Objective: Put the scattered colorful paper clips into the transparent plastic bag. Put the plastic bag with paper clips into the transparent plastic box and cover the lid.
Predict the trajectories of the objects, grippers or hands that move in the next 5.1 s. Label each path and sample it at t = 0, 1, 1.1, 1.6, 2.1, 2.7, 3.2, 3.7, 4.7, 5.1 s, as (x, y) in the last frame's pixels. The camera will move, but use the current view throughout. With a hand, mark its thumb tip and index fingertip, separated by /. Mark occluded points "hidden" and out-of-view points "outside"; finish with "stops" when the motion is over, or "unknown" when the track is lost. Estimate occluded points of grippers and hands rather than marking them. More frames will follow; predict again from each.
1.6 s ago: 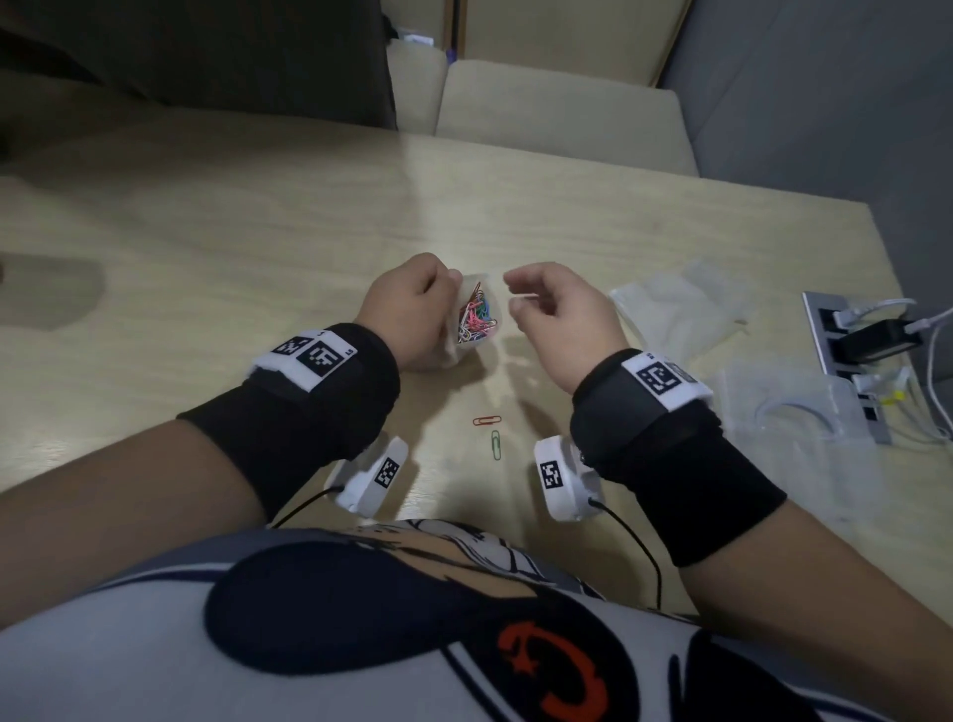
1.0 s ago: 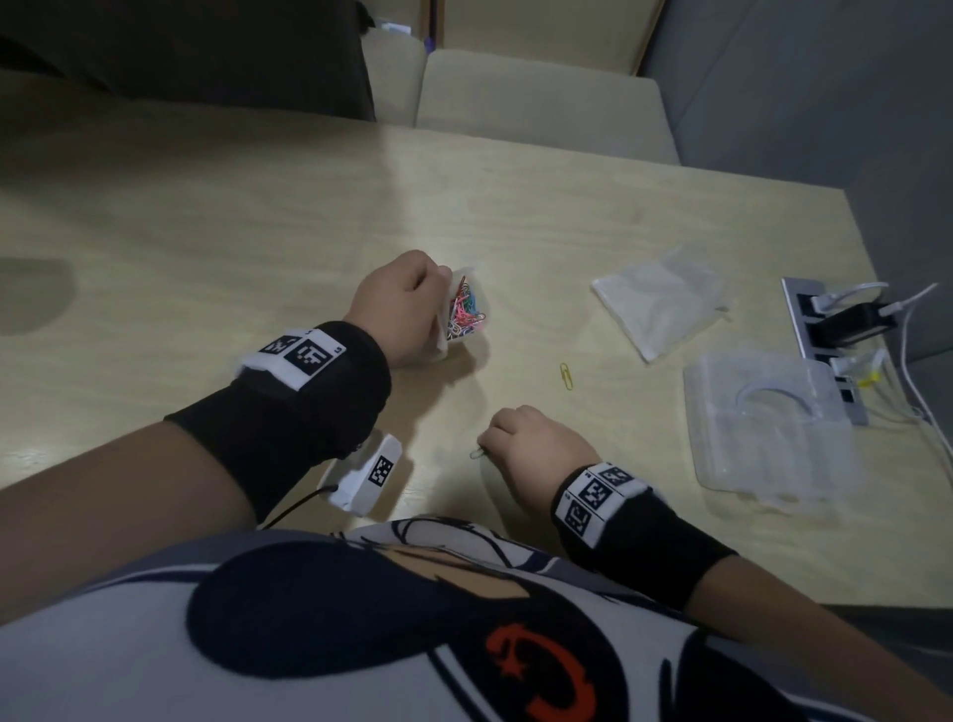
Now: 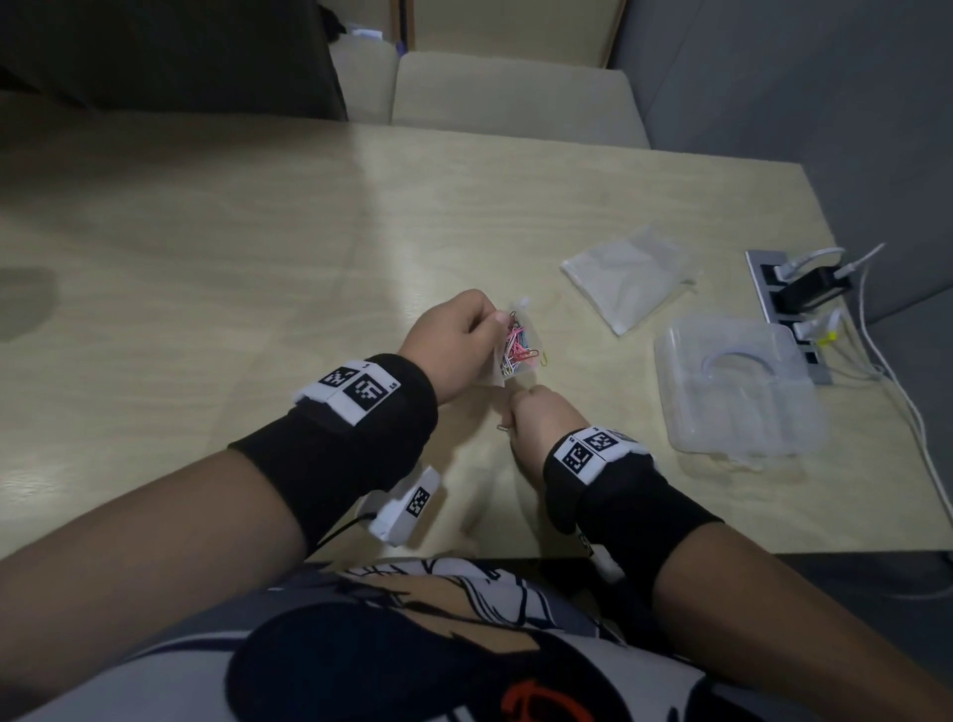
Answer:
clear plastic bag of colorful paper clips: (514, 348) (513, 351) (510, 343) (482, 326) (486, 339) (489, 351) (516, 340) (513, 361) (563, 363) (498, 367)
yellow paper clip: (542, 357) (542, 357) (542, 357) (554, 353) (567, 349) hidden hidden hidden hidden hidden
left hand: (501, 313)/(490, 336) (508, 287)/(507, 314) (502, 280)/(499, 309) (464, 257)/(461, 289) (475, 272)/(475, 304) (479, 264)/(472, 297) (486, 315)/(480, 313) (530, 320)/(525, 298) (519, 317)/(514, 317) (465, 300)/(460, 272)
right hand: (520, 421)/(510, 411) (532, 301)/(517, 298) (551, 279)/(535, 275) (563, 381)/(549, 376) (572, 361)/(572, 350) (541, 326)/(521, 302) (585, 290)/(582, 297) (584, 334)/(581, 334) (644, 340)/(639, 343) (602, 326)/(600, 312)

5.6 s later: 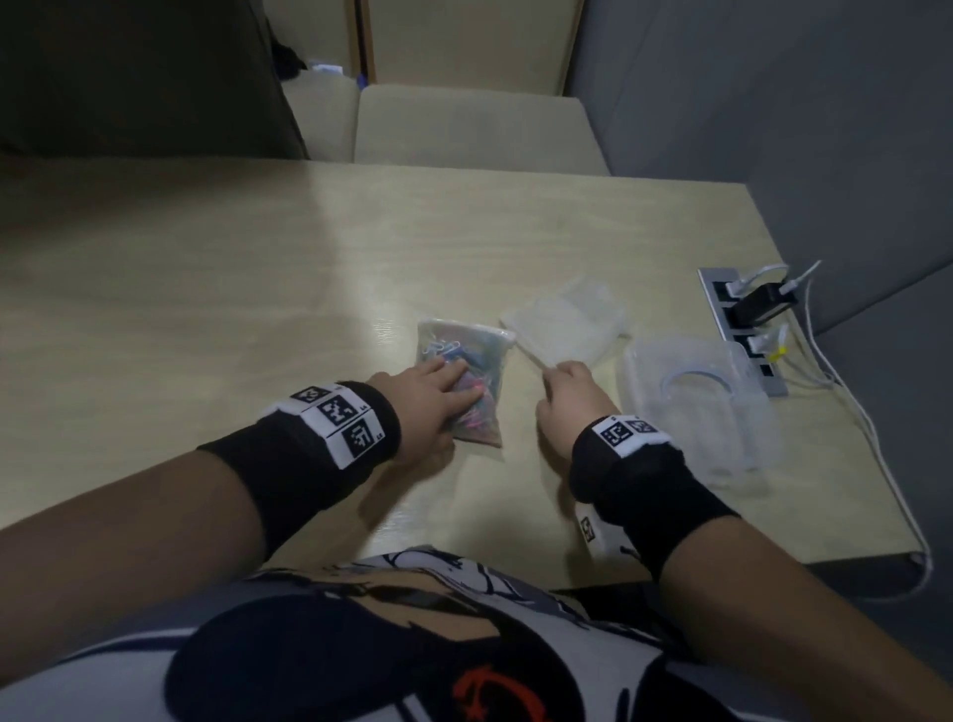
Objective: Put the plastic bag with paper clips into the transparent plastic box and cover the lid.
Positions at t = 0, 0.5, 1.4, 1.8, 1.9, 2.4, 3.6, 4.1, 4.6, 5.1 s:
clear plastic bag of colorful paper clips: (465, 378) (508, 350) stops
empty translucent plastic bag: (567, 323) (604, 372) (647, 325) (689, 427) (684, 424) (664, 426) (666, 418) hidden hidden hidden
clear plastic lid with handle: (697, 405) (697, 405) (729, 360) (776, 399) (772, 400) (767, 399) (756, 373) (645, 426) (625, 427) (623, 427)
left hand: (457, 437)/(482, 388) (562, 359)/(548, 387) (575, 285)/(586, 316) (601, 358)/(595, 386) (608, 346)/(586, 371) (597, 377)/(624, 345) (637, 476)/(610, 450) (575, 343)/(552, 341) (560, 387)/(554, 378) (568, 388)/(550, 372)
right hand: (553, 397)/(549, 377) (580, 462)/(570, 417) (718, 388)/(738, 364) (815, 387)/(810, 385) (817, 391)/(806, 393) (806, 394)/(793, 401) (772, 397)/(775, 397) (606, 490)/(613, 440) (682, 417)/(693, 393) (701, 432)/(691, 396)

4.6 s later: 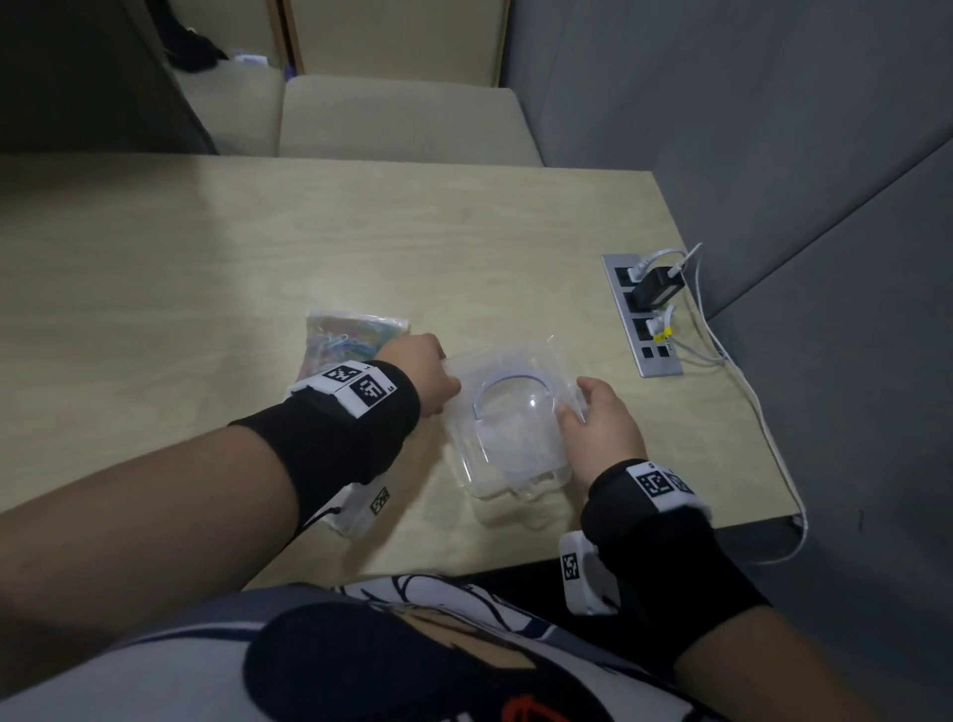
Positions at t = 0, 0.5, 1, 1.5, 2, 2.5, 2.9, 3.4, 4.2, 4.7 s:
clear plastic lid with handle: (514, 414) (514, 413) (516, 405) (524, 389) (521, 365) (518, 395) (520, 389) (520, 395) (542, 371) (571, 347)
clear plastic box: (514, 445) (514, 445) (514, 445) (514, 445) (514, 445) (514, 445) (514, 445) (531, 420) (556, 389) (581, 355)
left hand: (446, 378)/(445, 369) (457, 378)/(444, 363) (457, 371)/(457, 338) (474, 341)/(451, 337) (467, 337)/(456, 365) (451, 387)/(447, 353) (460, 368)/(435, 345) (460, 373)/(468, 325) (485, 378)/(457, 347) (476, 406)/(470, 401)
right hand: (565, 401)/(581, 377) (587, 415)/(580, 380) (578, 417)/(588, 420) (608, 361)/(594, 357) (567, 388)/(569, 388) (572, 413)/(586, 389) (578, 409)/(594, 399) (552, 435)/(550, 462) (591, 387)/(600, 403) (552, 389)/(593, 353)

